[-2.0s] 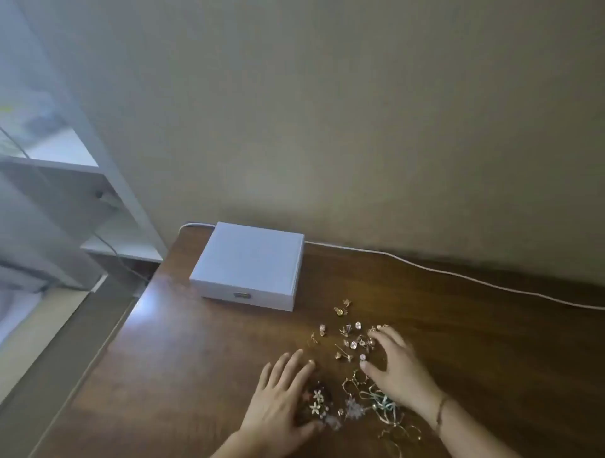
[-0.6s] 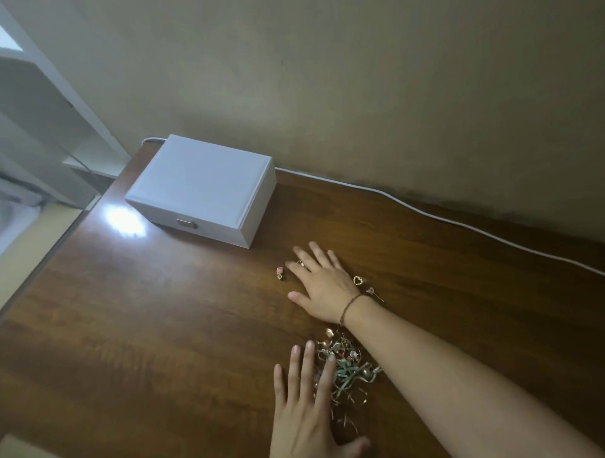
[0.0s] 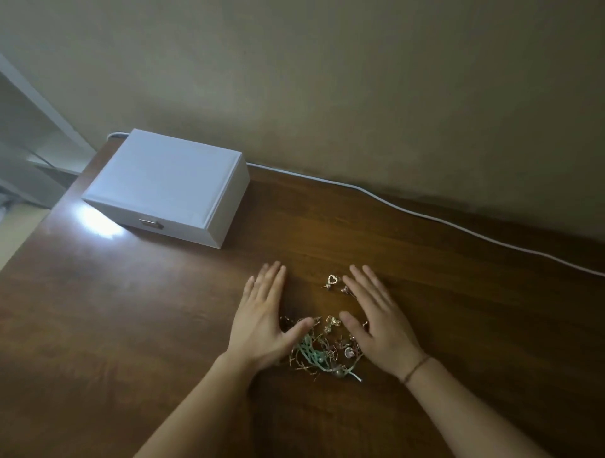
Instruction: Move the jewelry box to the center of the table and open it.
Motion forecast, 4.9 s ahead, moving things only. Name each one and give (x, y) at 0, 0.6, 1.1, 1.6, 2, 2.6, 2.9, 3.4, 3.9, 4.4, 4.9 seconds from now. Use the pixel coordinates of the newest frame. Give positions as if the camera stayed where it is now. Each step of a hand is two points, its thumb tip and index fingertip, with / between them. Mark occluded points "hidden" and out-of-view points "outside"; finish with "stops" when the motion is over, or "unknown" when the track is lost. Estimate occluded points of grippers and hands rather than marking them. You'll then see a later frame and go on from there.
white jewelry box: (168, 188) (168, 188) (169, 188) (185, 246) (191, 272) (192, 272) (192, 272) (181, 273) (197, 232) (196, 233) (195, 228)
white insert tray: hidden hidden hidden hidden hidden hidden hidden (213, 276) (213, 276) (207, 279) (154, 251)
pile of mixed jewelry: (326, 345) (374, 378) (364, 375) stops
green ribbon earrings: (320, 357) hidden hidden (362, 385) stops
left hand: (312, 315)/(285, 263) (380, 376)/(374, 324) (96, 190)/(107, 192) (105, 282)/(113, 273) (121, 323)/(112, 301) (112, 334)/(102, 310) (106, 335)/(95, 312) (58, 268)/(55, 220) (129, 159)/(132, 134) (139, 186)/(159, 182) (137, 183)/(163, 183)
right hand: (341, 308)/(342, 272) (375, 364)/(367, 360) (191, 241)/(220, 206) (210, 304)/(246, 259) (176, 360)/(199, 352) (165, 323)/(190, 326) (164, 323)/(185, 333) (169, 340)/(195, 326) (171, 285)/(176, 270) (157, 252)/(179, 244) (125, 228)/(141, 229)

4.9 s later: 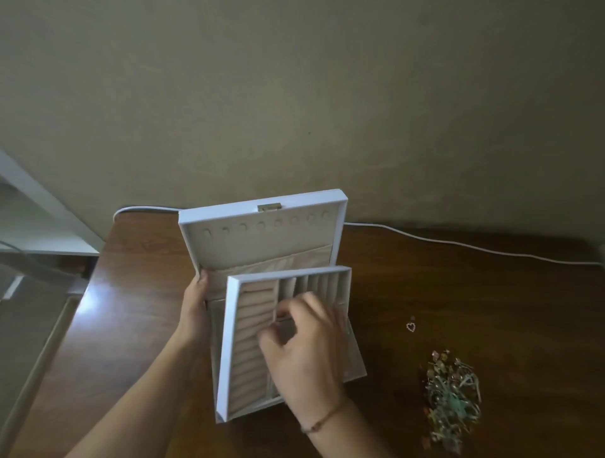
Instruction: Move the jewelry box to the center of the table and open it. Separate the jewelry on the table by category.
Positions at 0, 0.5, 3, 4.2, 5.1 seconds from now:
white jewelry box: (269, 297) (274, 308) (334, 397) stops
white insert tray: (284, 338) (407, 247) (405, 292) stops
pile of mixed jewelry: (452, 400) (452, 400) outside outside outside
green ribbon earrings: (458, 406) (458, 406) (458, 406) (513, 405) (482, 443)
left hand: (209, 266)/(233, 260) (205, 266)/(222, 259) (473, 434)/(470, 413) outside/(514, 438) (482, 443)/(493, 445)
right hand: (262, 324)/(268, 320) (381, 234)/(389, 239) outside (552, 345)/(562, 366) (501, 434)/(487, 434)

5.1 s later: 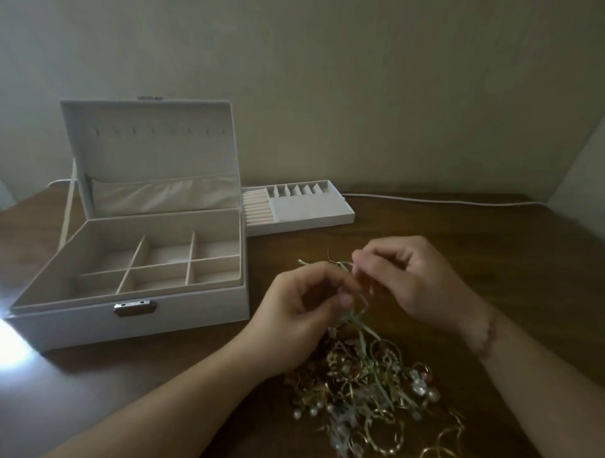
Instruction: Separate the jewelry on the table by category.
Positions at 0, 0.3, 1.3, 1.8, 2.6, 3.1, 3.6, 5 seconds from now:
green ribbon earrings: (352, 302) (355, 275) (333, 271) (333, 271) (333, 271) (324, 261) (317, 262) (317, 262)
twisted gold wire earring: (446, 438) (446, 438) (446, 438) outside (425, 335) (405, 273) stops
left hand: (348, 299)/(358, 292) (337, 274)/(341, 263) (374, 364)/(377, 357) (367, 336)/(376, 336) (394, 370)/(407, 354) (369, 283)/(368, 274) (352, 285)/(352, 274) (343, 286)/(354, 280)
right hand: (349, 253)/(352, 282) (355, 288)/(344, 294) (423, 391)/(400, 367) outside (411, 238)/(408, 248) (440, 243)/(425, 230) (397, 280)/(381, 253) (420, 242)/(419, 238)

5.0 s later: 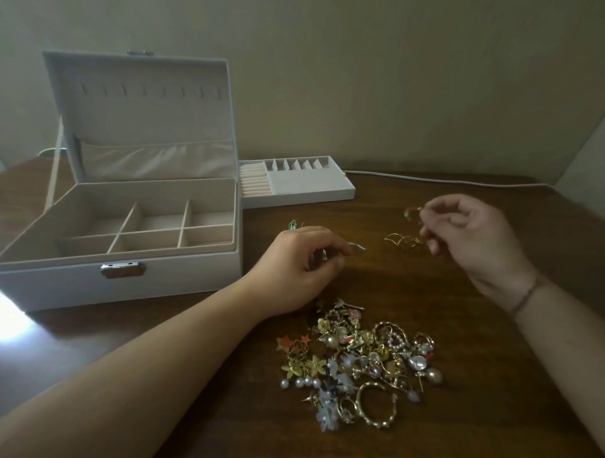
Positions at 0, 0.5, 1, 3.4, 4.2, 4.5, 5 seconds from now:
pile of mixed jewelry: (357, 364) (357, 364) (357, 364) (357, 364) (357, 364) (357, 364) (344, 366)
twisted gold wire earring: (414, 212) (393, 230) (386, 233) stops
large gold hoop earring: (389, 337) (389, 337) (389, 337) (417, 371) (448, 270) (456, 244) (456, 244)
left hand: (340, 256)/(352, 251) (335, 252)/(346, 250) (336, 257)/(347, 255) (346, 276)/(349, 277) (311, 300)/(328, 289) (318, 314)/(327, 300) (318, 314)/(322, 306)
right hand: (422, 214)/(420, 210) (390, 242)/(389, 231) (384, 247)/(376, 227) (451, 363)/(460, 361) (427, 233)/(424, 229) (392, 375)/(377, 363) (345, 391)/(313, 345)

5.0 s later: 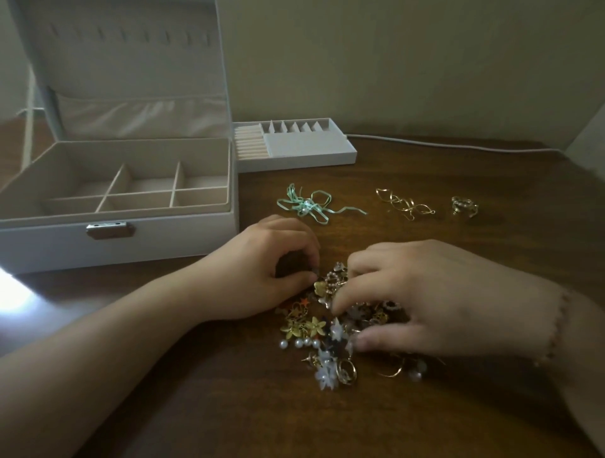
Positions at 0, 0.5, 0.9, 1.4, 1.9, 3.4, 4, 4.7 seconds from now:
pile of mixed jewelry: (345, 326) (362, 324) (366, 327) (365, 331) stops
small gold hoop earring: hidden hidden hidden (369, 308) (344, 269) (516, 205) stops
left hand: (318, 277)/(321, 269) (321, 312)/(325, 304) (322, 315)/(348, 287) (330, 321)/(328, 315) (343, 285)/(345, 276) (326, 292)/(336, 292) (330, 291)/(340, 290) (331, 294)/(340, 295)
right hand: (346, 350)/(313, 306) (380, 277)/(347, 264) (399, 300)/(394, 292) (369, 322)/(353, 304) (349, 263)/(334, 269) (339, 306)/(314, 297) (334, 321)/(344, 325) (363, 310)/(354, 307)

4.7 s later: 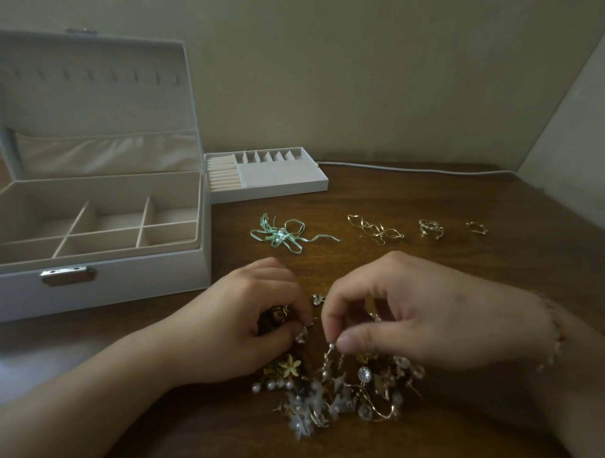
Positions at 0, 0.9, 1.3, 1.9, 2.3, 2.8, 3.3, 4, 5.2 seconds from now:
pile of mixed jewelry: (336, 373) (336, 373) (336, 373) (336, 373) (336, 373) (342, 367) (353, 369) stops
small gold hoop earring: (330, 357) (445, 256) (476, 228) stops
silver bar earring with crystal: (320, 299) (320, 299) (322, 297) (296, 273) stops
silver bar earring with crystal: (288, 339) (288, 339) (288, 339) (288, 339) (288, 339) (288, 339) (288, 339) (288, 339) (301, 255)
left hand: (304, 328)/(313, 328) (304, 329)/(311, 326) (291, 302)/(308, 292) (305, 325)/(322, 313) (291, 353)/(311, 347) (282, 359)/(310, 343) (307, 388)/(337, 339) (273, 333)/(299, 308) (260, 301)/(294, 304)
right hand: (332, 346)/(324, 344) (460, 199)/(456, 201) (330, 293)/(328, 289) (318, 266)/(312, 262) (383, 337)/(355, 320) (383, 355)/(343, 338) (409, 323)/(365, 297) (313, 377)/(292, 361) (313, 249)/(313, 255)

